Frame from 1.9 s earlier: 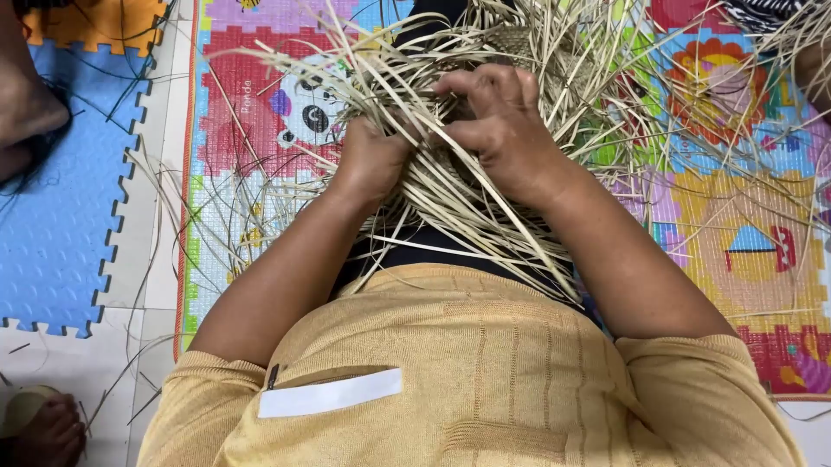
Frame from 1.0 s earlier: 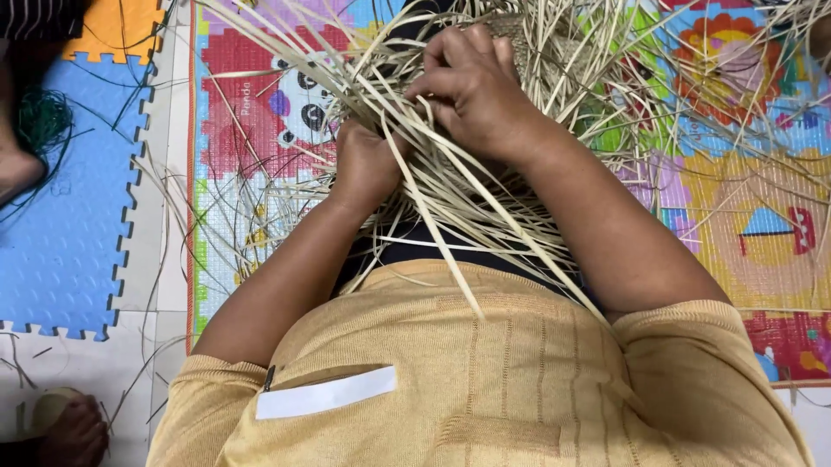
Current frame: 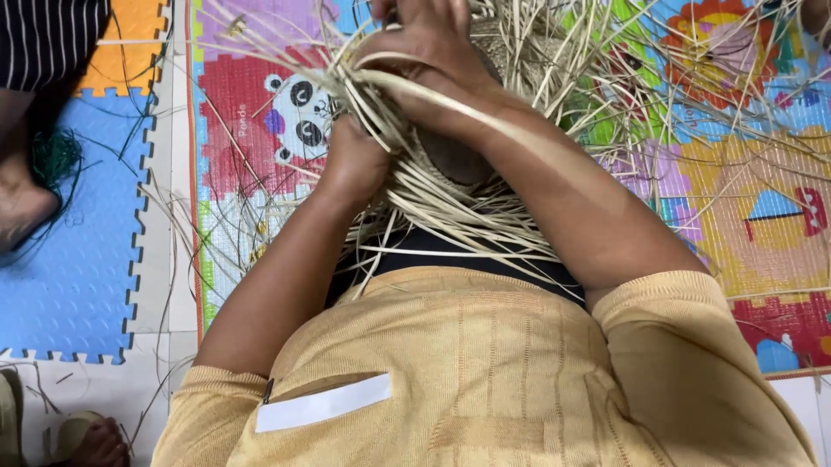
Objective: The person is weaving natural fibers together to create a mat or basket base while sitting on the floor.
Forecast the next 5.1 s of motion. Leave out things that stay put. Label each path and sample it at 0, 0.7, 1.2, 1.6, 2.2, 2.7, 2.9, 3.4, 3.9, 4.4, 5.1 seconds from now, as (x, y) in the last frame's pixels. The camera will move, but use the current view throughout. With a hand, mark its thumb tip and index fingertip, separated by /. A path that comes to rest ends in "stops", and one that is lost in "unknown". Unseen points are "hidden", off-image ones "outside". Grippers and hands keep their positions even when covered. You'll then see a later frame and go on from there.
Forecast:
left hand: (398, 122)/(402, 130) (404, 114)/(397, 111) (405, 99)/(400, 114) (407, 111)/(402, 126) (344, 72)/(335, 74) (243, 104)/(257, 127) (375, 170)/(365, 168) (372, 166)/(378, 176) (372, 170)/(377, 179) (375, 171)/(381, 178) (380, 170)/(383, 177)
right hand: (372, 56)/(362, 63) (417, 92)/(401, 95) (407, 91)/(402, 89) (422, 147)/(417, 124) (447, 159)/(449, 155) (443, 166)/(443, 162) (445, 170)/(446, 164) (617, 143)/(619, 139) (490, 131)/(485, 132) (438, 161)/(414, 139) (393, 157)/(386, 153)

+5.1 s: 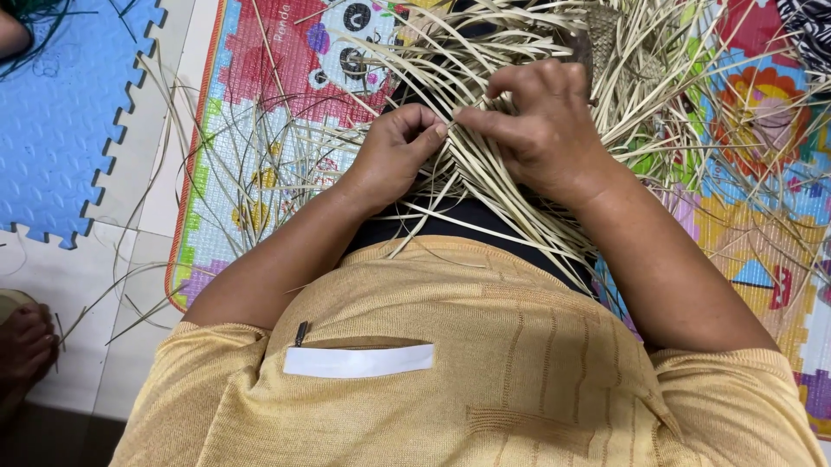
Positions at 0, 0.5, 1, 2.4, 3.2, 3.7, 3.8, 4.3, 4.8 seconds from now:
left hand: (444, 132)/(444, 140) (444, 132)/(439, 140) (443, 127)/(443, 134) (449, 120)/(447, 134) (454, 120)/(457, 124) (454, 118)/(452, 121) (452, 120)/(461, 106) (458, 115)/(456, 116) (456, 105)/(453, 107)
right hand: (469, 123)/(462, 116) (446, 121)/(449, 131) (472, 144)/(456, 139) (471, 144)/(457, 134) (464, 107)/(456, 106) (462, 110)/(461, 127) (455, 77)/(445, 100) (467, 101)/(470, 99) (482, 122)/(484, 130)

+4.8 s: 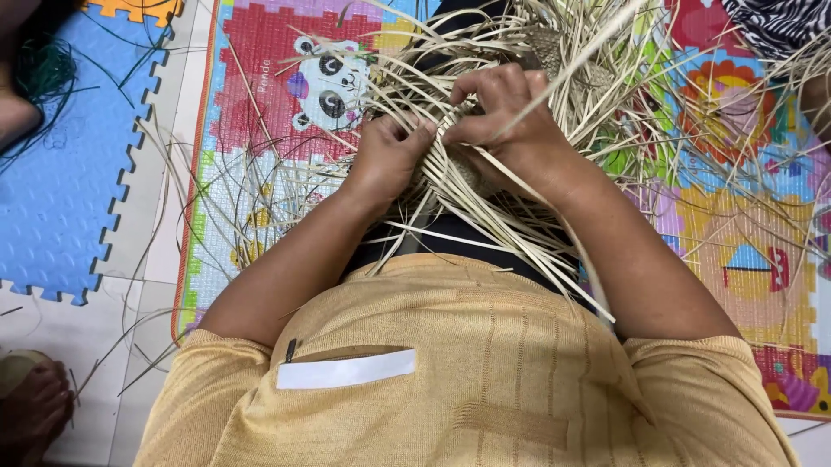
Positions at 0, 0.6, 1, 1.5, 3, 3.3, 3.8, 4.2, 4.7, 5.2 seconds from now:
partly woven straw basket with loose fiber ends: (480, 123) (484, 123) (487, 123) (492, 118) (490, 108) (498, 106) (492, 106) (492, 110) stops
left hand: (429, 130)/(429, 131) (431, 135)/(428, 135) (436, 126)/(436, 131) (437, 129)/(432, 131) (477, 94)/(446, 103) (463, 95)/(453, 98) (462, 98)/(457, 97) (471, 97)/(463, 101) (471, 99)/(458, 92) (466, 100)/(453, 97)
right hand: (453, 142)/(455, 149) (436, 117)/(435, 115) (441, 139)/(445, 112) (459, 71)/(476, 90) (478, 142)/(479, 136) (498, 83)/(487, 82) (489, 93)/(478, 83) (475, 73)/(469, 65) (460, 77)/(462, 83) (476, 95)/(464, 91)

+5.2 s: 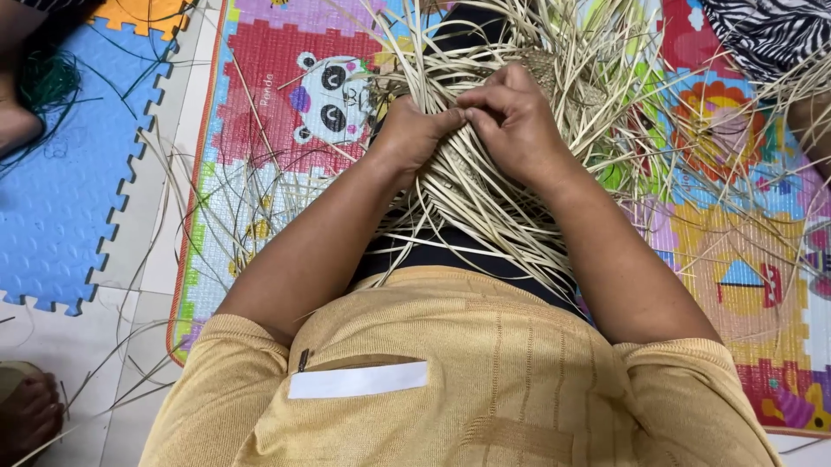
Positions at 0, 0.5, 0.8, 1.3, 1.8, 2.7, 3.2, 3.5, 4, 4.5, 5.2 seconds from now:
left hand: (463, 118)/(451, 115) (461, 124)/(458, 120) (458, 125)/(456, 117) (460, 112)/(450, 121) (438, 136)/(424, 140) (425, 154)/(415, 162) (414, 169)/(412, 166) (426, 154)/(415, 170) (443, 144)/(433, 144) (435, 139)/(433, 139) (447, 133)/(412, 140)
right hand: (473, 114)/(462, 110) (471, 114)/(469, 116) (473, 113)/(470, 116) (471, 105)/(465, 95) (369, 244)/(355, 236) (370, 245)/(357, 239) (372, 243)/(362, 241) (371, 243)/(359, 241) (371, 247)/(363, 245) (493, 127)/(485, 128) (455, 125)/(445, 133)

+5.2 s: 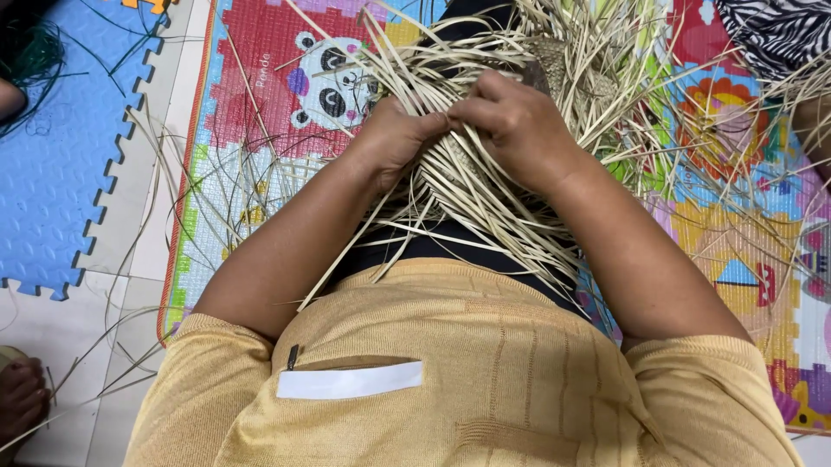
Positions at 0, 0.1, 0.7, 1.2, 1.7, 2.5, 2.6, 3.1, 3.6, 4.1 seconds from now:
left hand: (455, 118)/(418, 124) (446, 116)/(433, 113) (447, 119)/(444, 114) (440, 112)/(429, 118) (441, 105)/(430, 118) (452, 103)/(444, 104) (442, 110)/(439, 110) (443, 101)/(442, 97) (450, 98)/(445, 108) (440, 103)/(440, 95)
right hand: (465, 109)/(453, 117) (462, 84)/(460, 100) (456, 84)/(452, 114) (459, 118)/(465, 119) (465, 119)/(455, 117) (460, 96)/(454, 98) (456, 96)/(456, 97) (466, 111)/(472, 122) (437, 68)/(446, 65) (466, 78)/(458, 79)

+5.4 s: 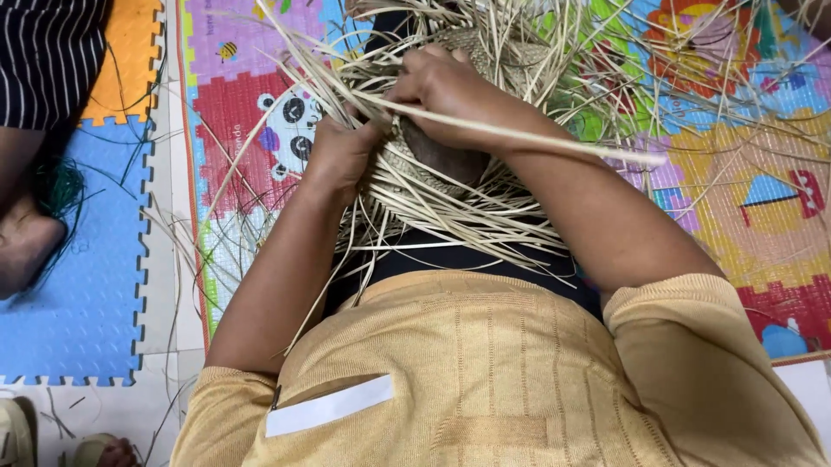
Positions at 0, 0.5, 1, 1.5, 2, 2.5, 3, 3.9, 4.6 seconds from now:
partly woven straw basket with loose fiber ends: (435, 132) (433, 134) (433, 132) (438, 128) (430, 128) (420, 136) (417, 132) stops
left hand: (388, 120)/(384, 117) (388, 112)/(386, 116) (381, 111)/(380, 113) (385, 110)/(381, 113) (241, 61)/(240, 68) (332, 175)/(330, 171) (366, 167)/(361, 175) (359, 179)/(360, 185) (359, 179)/(363, 183)
right hand: (394, 110)/(391, 113) (390, 102)/(389, 98) (405, 94)/(412, 92) (401, 119)/(385, 130) (467, 184)/(447, 202) (462, 181)/(474, 204) (414, 161)/(427, 162) (408, 161)/(425, 159) (413, 179)/(427, 148)

